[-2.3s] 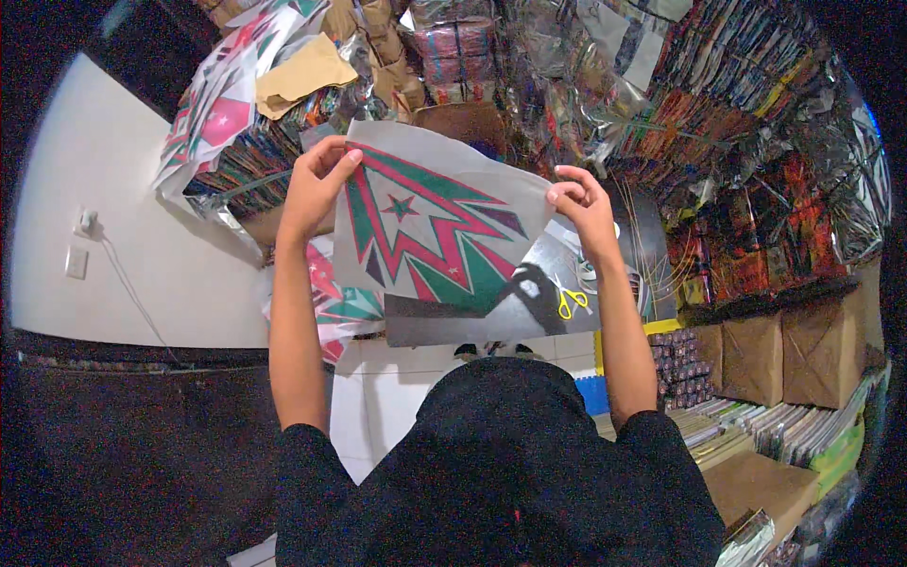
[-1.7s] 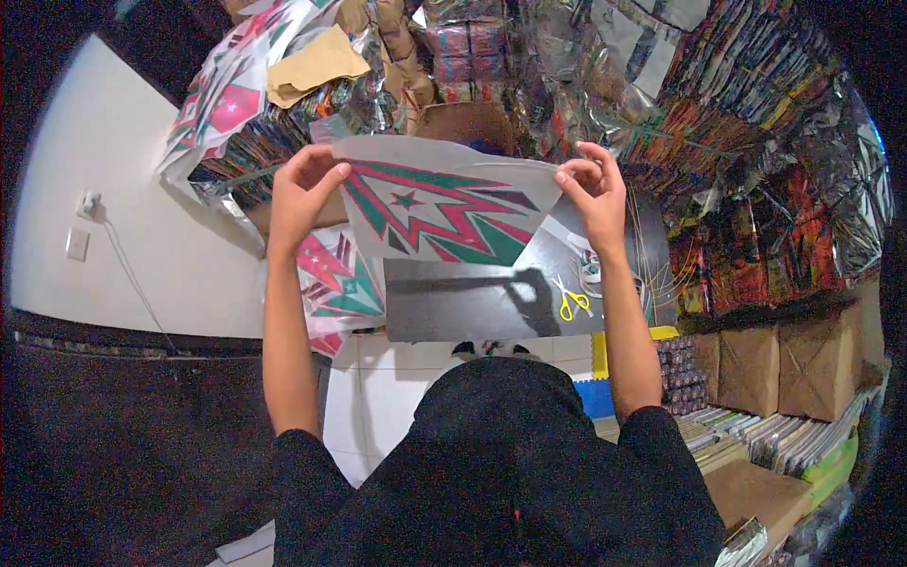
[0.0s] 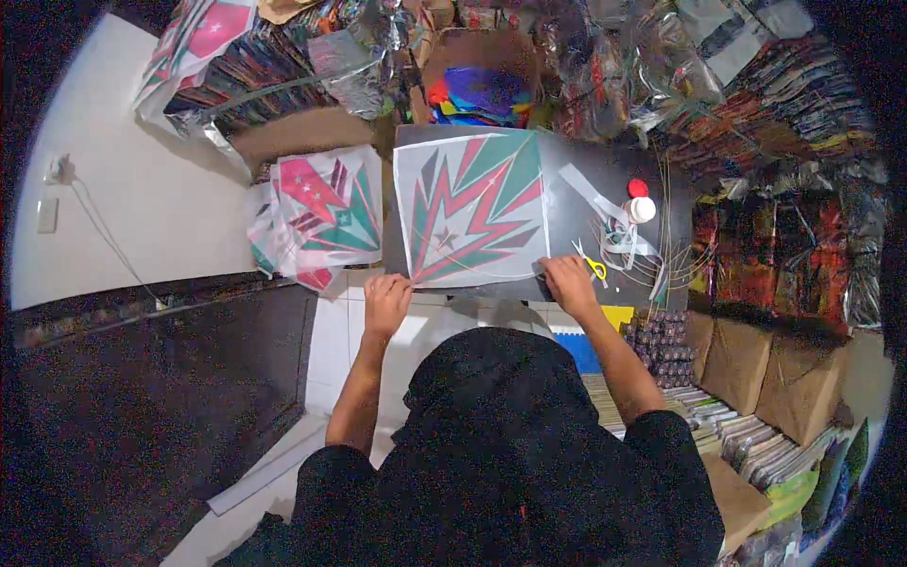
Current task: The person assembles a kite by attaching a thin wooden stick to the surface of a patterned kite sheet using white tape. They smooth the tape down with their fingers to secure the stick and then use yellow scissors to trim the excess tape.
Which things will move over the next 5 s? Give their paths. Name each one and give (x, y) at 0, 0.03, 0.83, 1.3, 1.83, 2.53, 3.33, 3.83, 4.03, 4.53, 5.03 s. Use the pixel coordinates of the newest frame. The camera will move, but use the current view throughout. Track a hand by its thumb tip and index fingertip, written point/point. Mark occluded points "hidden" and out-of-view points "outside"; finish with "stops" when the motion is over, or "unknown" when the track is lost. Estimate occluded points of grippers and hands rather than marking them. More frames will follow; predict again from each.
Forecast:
left hand: (410, 289)/(408, 285) (410, 289)/(408, 285) (461, 293)/(458, 269) (519, 285)/(519, 272) (518, 279)/(518, 273) (516, 278)/(518, 272) (508, 280)/(524, 273) (511, 276)/(522, 270) (514, 274)/(518, 270) (503, 280)/(505, 270) (498, 275)/(503, 269)
right hand: (547, 276)/(543, 262) (547, 276)/(543, 262) (542, 276)/(541, 260) (533, 279)/(534, 260) (539, 283)/(539, 258) (537, 271)/(546, 241) (543, 268)/(570, 236) (537, 281)/(543, 246) (533, 281)/(539, 247) (526, 283)/(527, 250) (525, 283)/(526, 253)

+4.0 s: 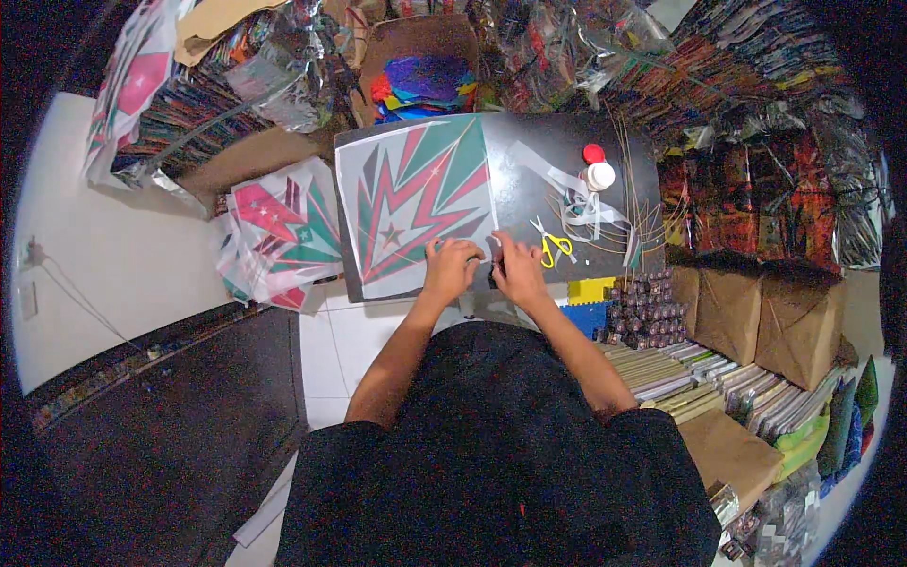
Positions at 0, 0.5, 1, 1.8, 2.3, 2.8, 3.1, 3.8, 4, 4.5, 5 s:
left hand: (477, 263)/(480, 258) (466, 272)/(467, 261) (461, 267)/(465, 260) (459, 272)/(461, 261) (452, 267)/(451, 261) (448, 264)/(454, 262) (445, 267)/(456, 266) (446, 273)/(451, 266) (447, 269)/(449, 261) stops
right hand: (498, 267)/(497, 232) (491, 270)/(485, 237) (490, 270)/(485, 239) (480, 276)/(474, 245) (480, 275)/(472, 248) (481, 275)/(472, 249) (478, 277)/(472, 250) (470, 281)/(463, 248) (471, 281)/(464, 248) (468, 285)/(462, 248) (464, 284)/(455, 252)

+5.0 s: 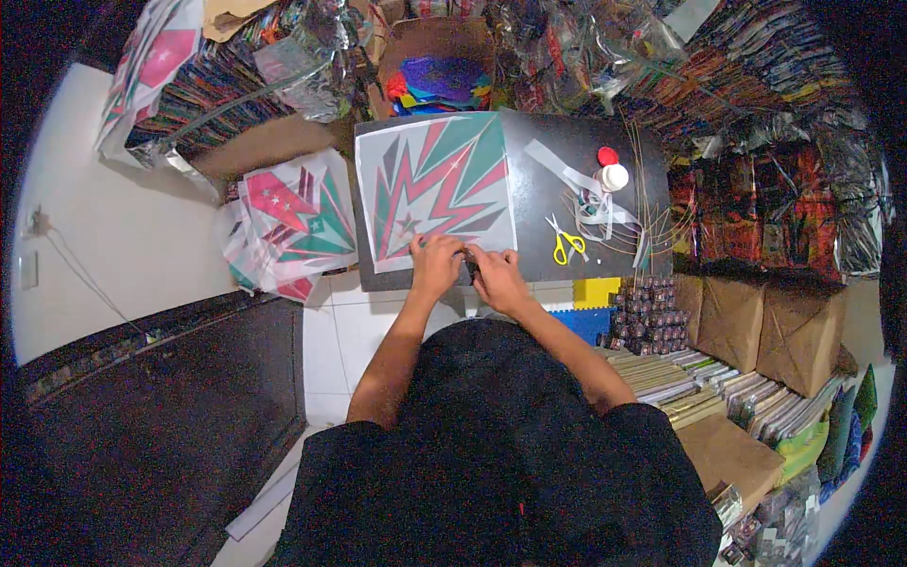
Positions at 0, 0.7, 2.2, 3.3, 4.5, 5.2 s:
left hand: (460, 255)/(462, 249) (381, 280)/(371, 264) (373, 264)/(370, 252) (373, 265)/(371, 265) (376, 258)/(373, 255) (374, 258)/(373, 252)

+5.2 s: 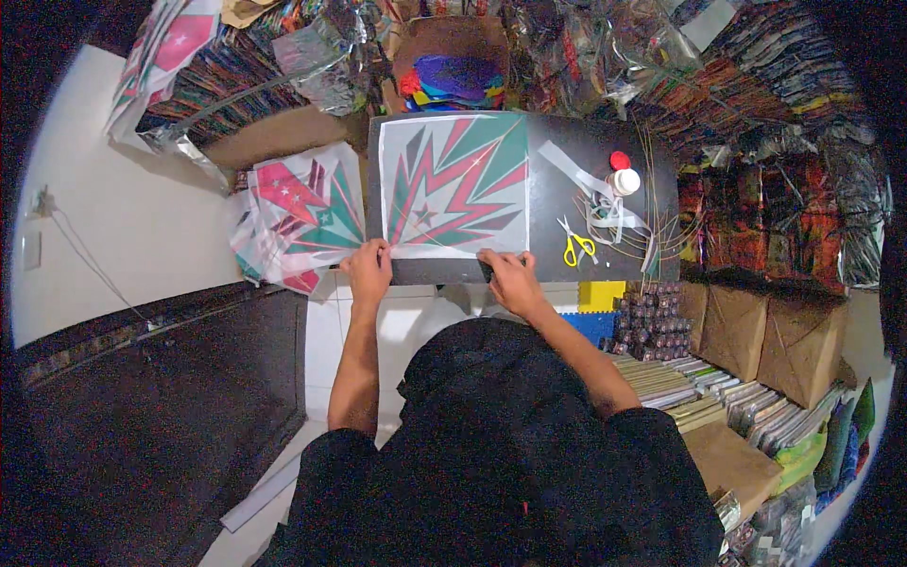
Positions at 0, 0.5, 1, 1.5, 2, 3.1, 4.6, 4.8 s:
left hand: (385, 252)/(384, 246) (382, 265)/(380, 258) (390, 271)/(385, 248) (386, 265)/(377, 239) (387, 253)/(382, 245) (386, 254)/(384, 248) (392, 253)/(384, 246) (394, 255)/(385, 244)

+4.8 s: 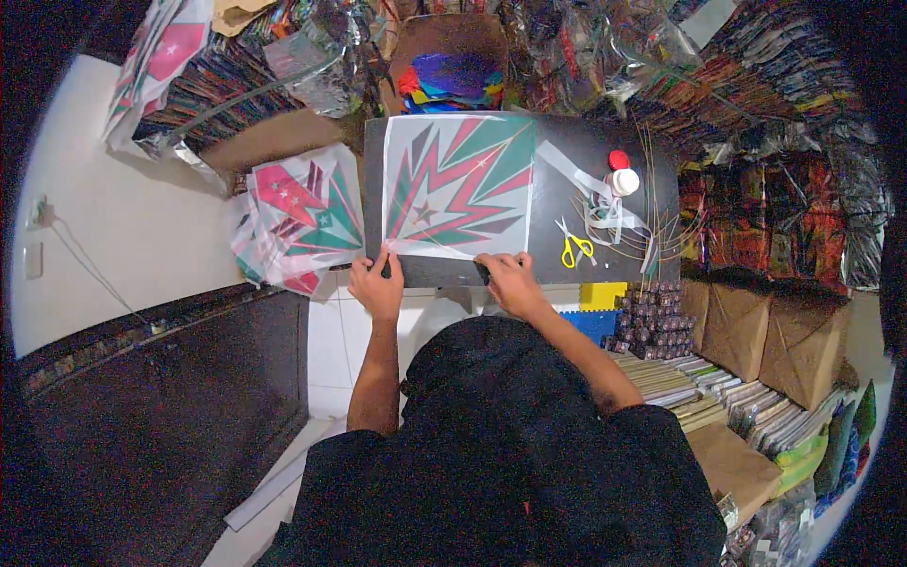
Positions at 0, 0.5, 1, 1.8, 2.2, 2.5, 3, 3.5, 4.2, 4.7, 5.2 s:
left hand: (392, 257)/(383, 247) (392, 259)/(384, 246) (392, 260)/(384, 244) (466, 250)/(464, 238) (465, 252)/(463, 239) (465, 250)/(462, 238) (466, 250)/(463, 238) (467, 251)/(464, 237) (462, 250)/(464, 238) (464, 257)/(463, 239) (451, 257)/(453, 238)
right hand: (489, 284)/(479, 260) (488, 274)/(480, 248) (481, 276)/(472, 247) (483, 278)/(476, 245) (492, 278)/(485, 249) (487, 278)/(480, 249) (485, 279)/(478, 248) stops

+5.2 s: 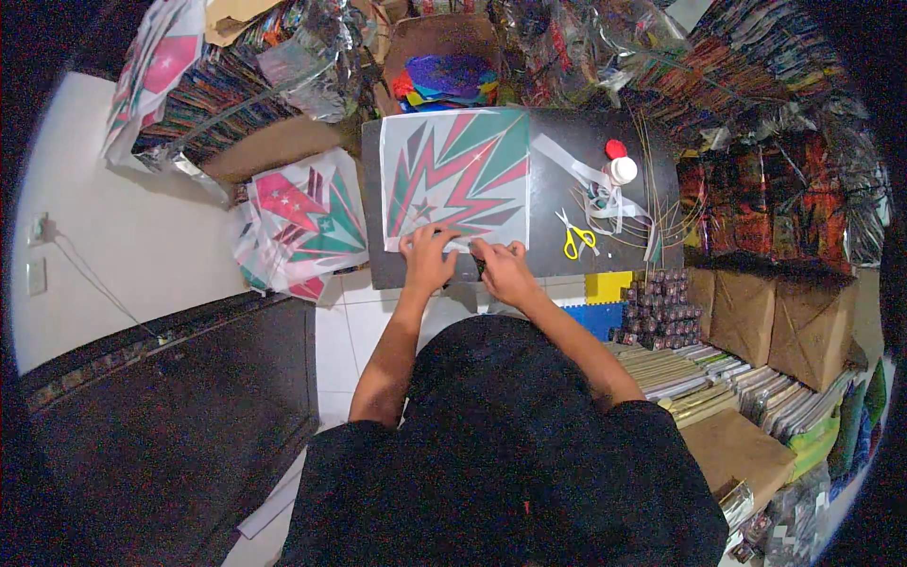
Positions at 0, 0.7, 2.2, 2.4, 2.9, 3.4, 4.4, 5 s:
left hand: (454, 254)/(455, 235) (385, 249)/(376, 244) (404, 273)/(391, 248) (405, 273)/(391, 247) (404, 276)/(387, 248) (405, 280)/(392, 252) (416, 284)/(416, 250) (428, 290)/(420, 251)

